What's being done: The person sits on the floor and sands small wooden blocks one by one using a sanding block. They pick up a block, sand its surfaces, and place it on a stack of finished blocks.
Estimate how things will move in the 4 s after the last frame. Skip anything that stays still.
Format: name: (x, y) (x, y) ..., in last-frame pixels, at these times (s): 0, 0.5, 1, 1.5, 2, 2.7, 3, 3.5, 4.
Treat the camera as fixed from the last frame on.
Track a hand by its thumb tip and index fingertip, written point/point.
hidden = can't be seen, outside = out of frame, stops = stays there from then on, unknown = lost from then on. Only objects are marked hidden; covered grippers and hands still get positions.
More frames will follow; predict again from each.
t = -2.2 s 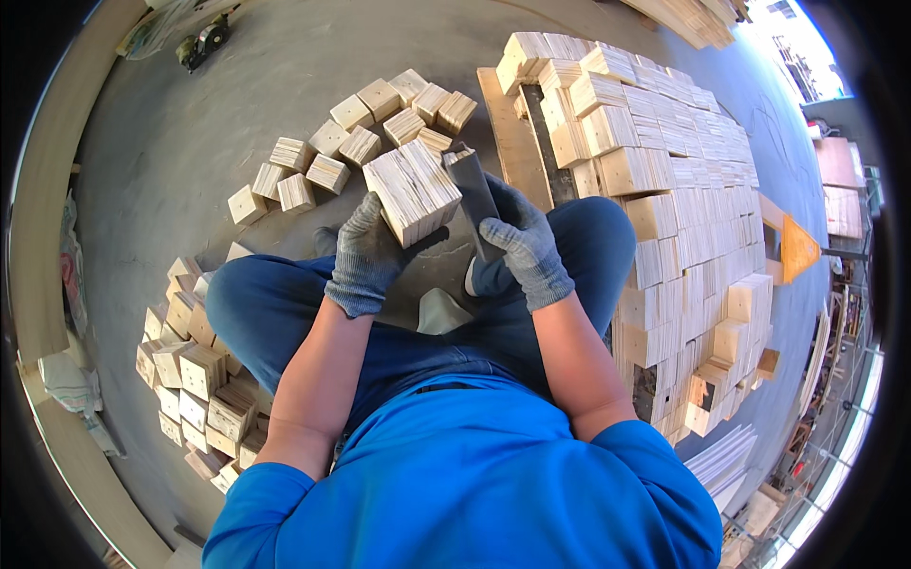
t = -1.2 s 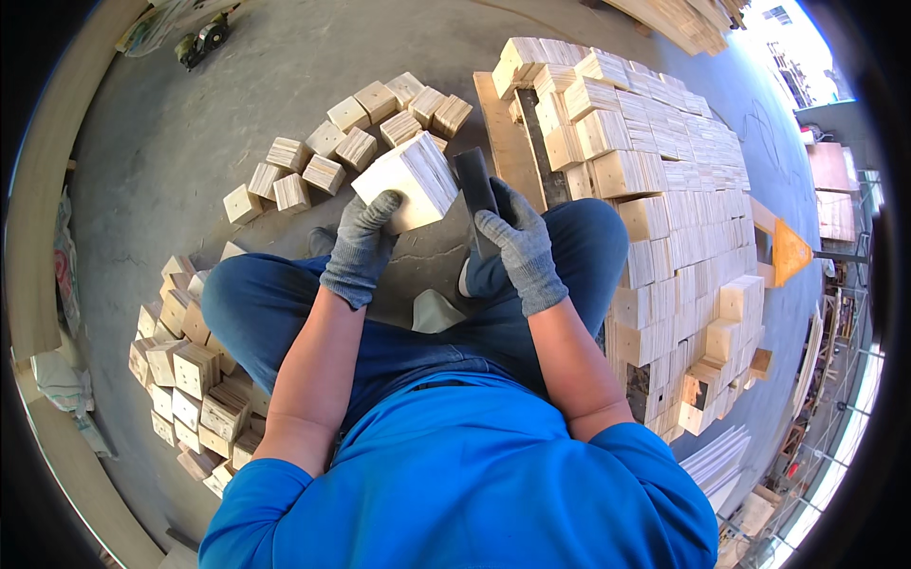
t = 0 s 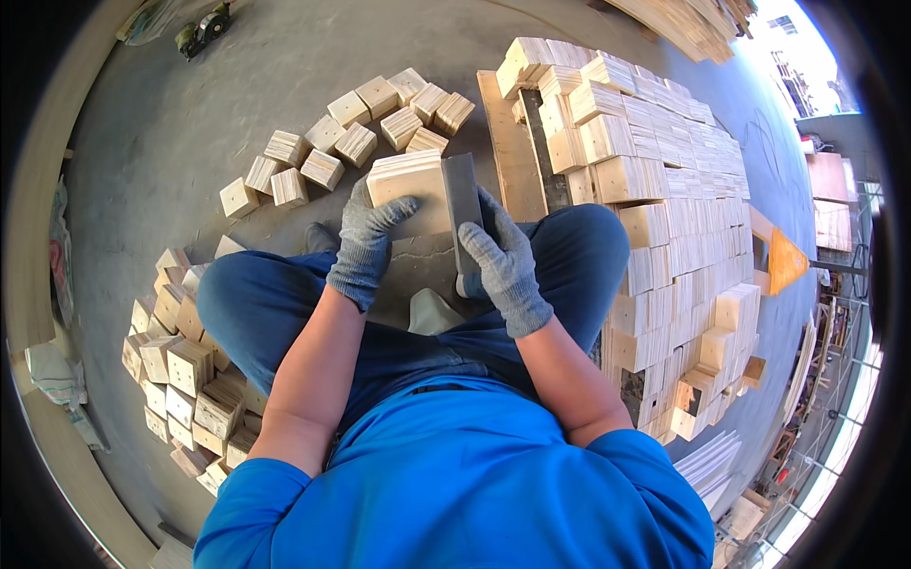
dark gray sanding block: (463, 208) (506, 176) (475, 183) (495, 207) (468, 177) (451, 207) (438, 182) (427, 202) (452, 200)
pale plywood cube: (408, 193) (433, 196) (458, 232) (429, 229) (440, 242) (423, 250) (431, 247) (436, 257) (428, 216)
left hand: (416, 203)/(406, 172) (438, 235)/(404, 172) (453, 272)/(430, 193) (422, 251)/(421, 187) (425, 258)/(435, 203) (403, 245)/(424, 208) (413, 242)/(429, 209) (435, 251)/(441, 205) (453, 247)/(427, 179)
right hand: (466, 226)/(476, 191) (508, 190)/(517, 165) (481, 210)/(491, 170) (512, 240)/(515, 193) (483, 214)/(484, 164) (471, 243)/(460, 188) (465, 223)/(456, 164) (450, 238)/(442, 182) (469, 236)/(478, 186)

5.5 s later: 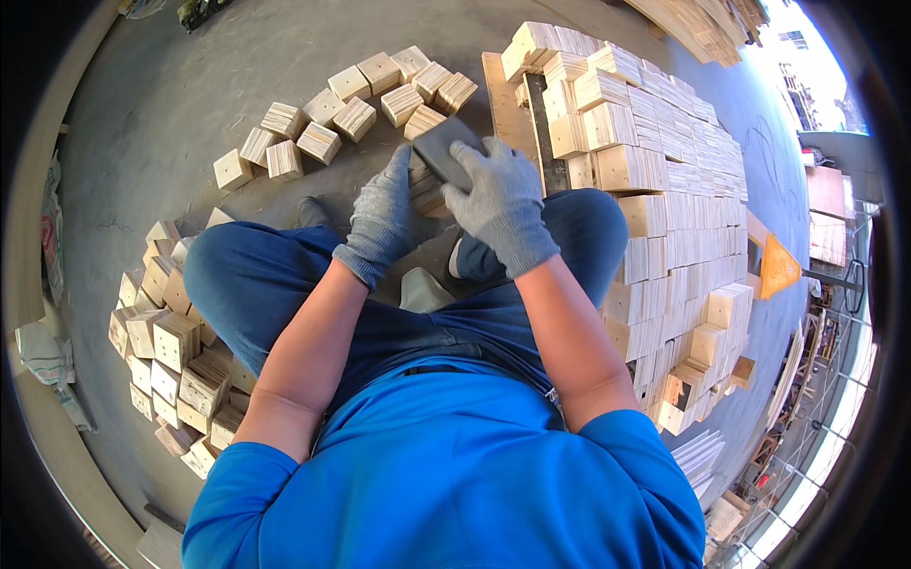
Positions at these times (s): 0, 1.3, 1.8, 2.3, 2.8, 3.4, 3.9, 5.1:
dark gray sanding block: (448, 152) (644, 184) (649, 198) stops
pale plywood cube: (426, 186) (411, 156) (459, 168) (598, 198) (734, 281) (713, 312) (719, 308) (717, 324)
left hand: (445, 226)/(403, 152) (349, 149)/(384, 141) (397, 150)/(415, 142) (402, 149)/(424, 137) (385, 172)/(385, 167) (386, 200)/(382, 194) (384, 206)/(377, 194) (407, 215)/(391, 198)
right hand: (453, 187)/(462, 146) (627, 197)/(662, 188) (489, 205)/(529, 163) (520, 203)/(561, 153) (724, 280)/(753, 278) (703, 317)/(727, 309) (698, 304)/(719, 286) (610, 148)/(630, 126)

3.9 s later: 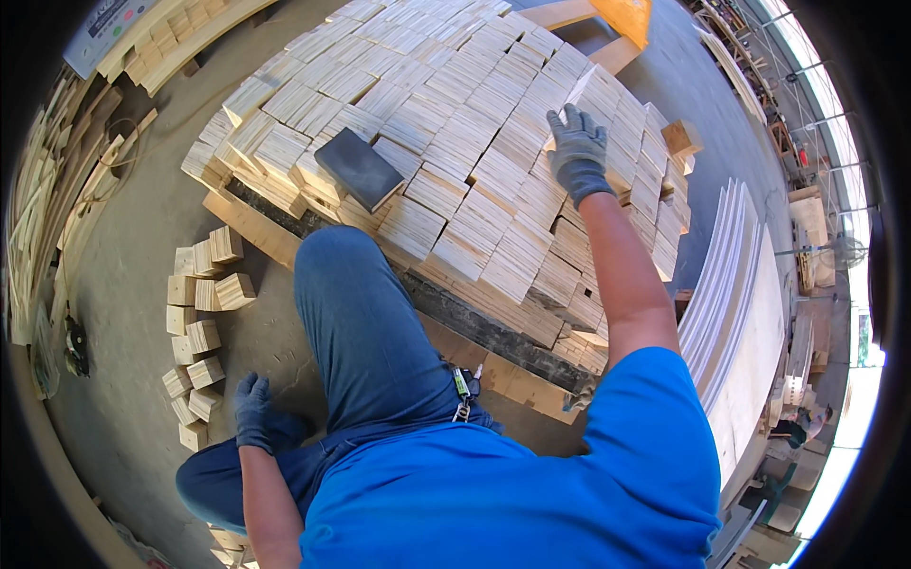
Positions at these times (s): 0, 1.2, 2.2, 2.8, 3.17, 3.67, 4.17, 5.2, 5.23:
pale plywood cube: (568, 134) (581, 159) stops
pale plywood cube: (235, 292) (235, 292) (235, 292) (256, 301) (220, 370) hidden hidden (252, 388) (252, 388)
left hand: (261, 379)/(255, 372) (264, 382)/(253, 377) (251, 377)/(242, 366) (248, 374)/(237, 365) (212, 379)/(207, 391) (206, 383)/(213, 385) (204, 391)/(211, 388) (211, 399)/(211, 392) (207, 402)/(207, 394)
right hand: (552, 150)/(551, 110) (263, 207)/(260, 163) (254, 298)/(236, 257) (257, 310)/(271, 292) (233, 369)/(245, 345) (222, 385)/(221, 379) (237, 278)/(246, 272) (303, 305)/(310, 288) (312, 311)/(320, 294)

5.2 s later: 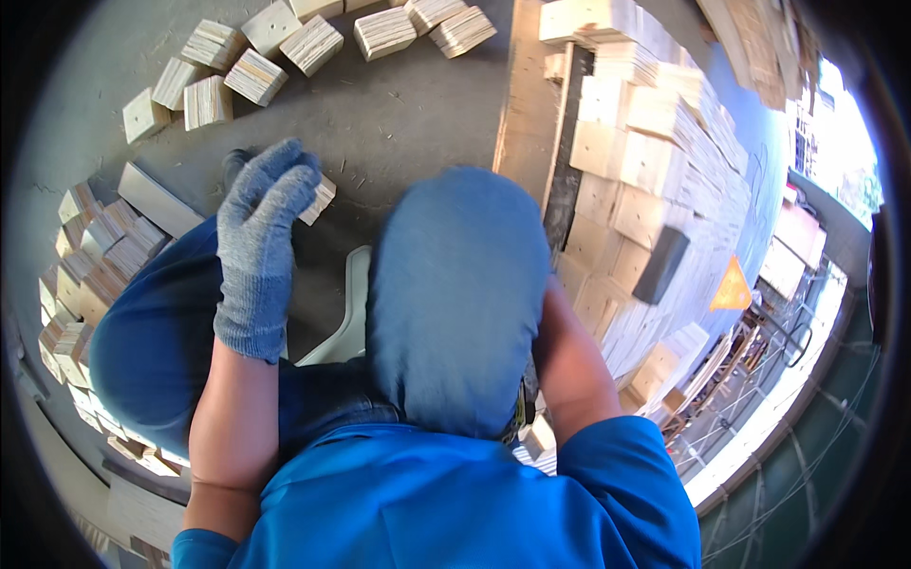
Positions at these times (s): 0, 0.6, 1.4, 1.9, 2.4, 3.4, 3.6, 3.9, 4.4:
dark gray sanding block: (660, 265) (660, 265) (660, 265) (660, 265) (660, 265) (660, 265) (660, 265) (657, 236) (678, 229)
pale plywood cube: (317, 198) (317, 198) (317, 198) (317, 198) (317, 198) (298, 170) (298, 149) (257, 187) (282, 220)
pale plywood cube: hidden (460, 217) (471, 184) (440, 70) stops
left hand: (290, 178)/(289, 154) (248, 211)/(253, 181) (310, 182)/(311, 166) (325, 190)/(319, 168) (318, 210)/(261, 186) (285, 153)/(277, 149) (262, 132)/(279, 120) (175, 173)/(221, 131) (210, 201)/(250, 123)
right hand: (474, 217)/(480, 202) (427, 229)/(427, 235) (449, 193)/(437, 206) (424, 181)/(435, 170) (464, 159)/(470, 144) (598, 253)/(622, 233) (650, 266)/(699, 264) (636, 253)/(684, 249) (656, 243)/(700, 238)

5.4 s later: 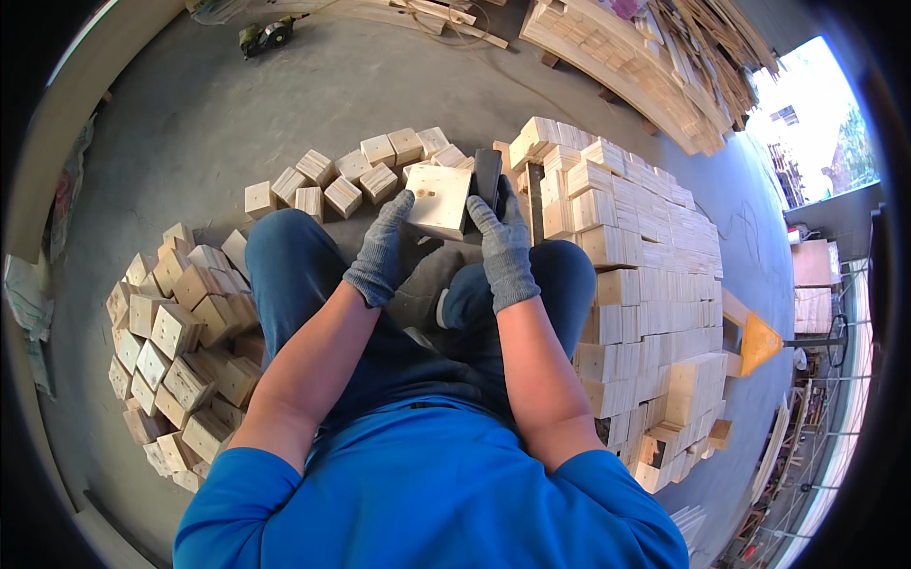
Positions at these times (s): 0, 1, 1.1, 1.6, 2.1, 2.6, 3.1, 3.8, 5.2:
dark gray sanding block: (487, 179) (435, 205) (449, 177) (417, 208) (415, 226) (422, 225) (464, 179) (480, 185) (463, 238)
pale plywood cube: (438, 201) (410, 204) (419, 213) (397, 199) (402, 203) (404, 203) (425, 221) stops
left hand: (405, 193)/(432, 193) (391, 195)/(420, 194) (394, 197)/(422, 198) (379, 197)/(409, 194) (378, 200)/(409, 197) (380, 198)/(413, 197) (397, 200)/(425, 204) (399, 200)/(427, 201) (405, 213)/(403, 188)
right hand: (474, 199)/(493, 177) (425, 228)/(452, 187) (436, 200)/(462, 167) (413, 232)/(433, 191) (410, 253)/(431, 208) (418, 254)/(439, 209) (454, 198)/(480, 170) (469, 192)/(493, 174) (473, 238)/(465, 224)

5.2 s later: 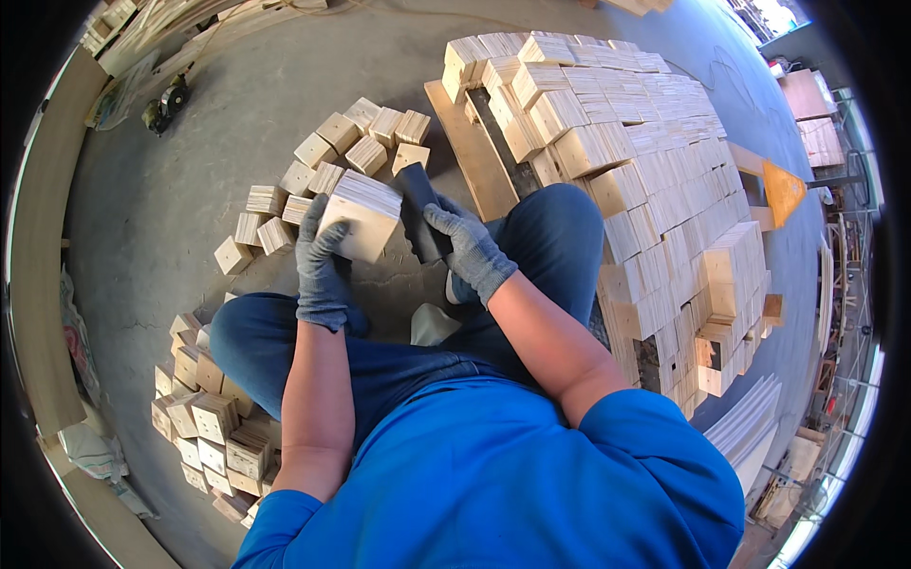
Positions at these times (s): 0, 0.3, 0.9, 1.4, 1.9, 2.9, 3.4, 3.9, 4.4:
dark gray sanding block: (421, 211) (410, 224) (391, 198) (408, 206) (405, 202) (406, 195) (401, 203) (446, 191) (422, 202)
pale plywood cube: (360, 216) (341, 219) (349, 219) (354, 220) (351, 219) (364, 224) (365, 232) (383, 231) (401, 241)
left hand: (340, 225)/(333, 194) (312, 219)/(324, 200) (342, 215)/(348, 201) (337, 218)/(349, 208) (327, 217)/(345, 205) (341, 223)/(359, 208) (357, 228)/(364, 209) (395, 252)/(353, 197) (403, 272)/(372, 206)
right hand: (428, 209)/(418, 195) (407, 227)/(408, 203) (395, 208)/(400, 176) (408, 220)/(413, 190) (400, 214)/(404, 179) (401, 206)/(406, 173) (407, 208)/(411, 172) (444, 199)/(450, 173) (428, 220)/(427, 180)

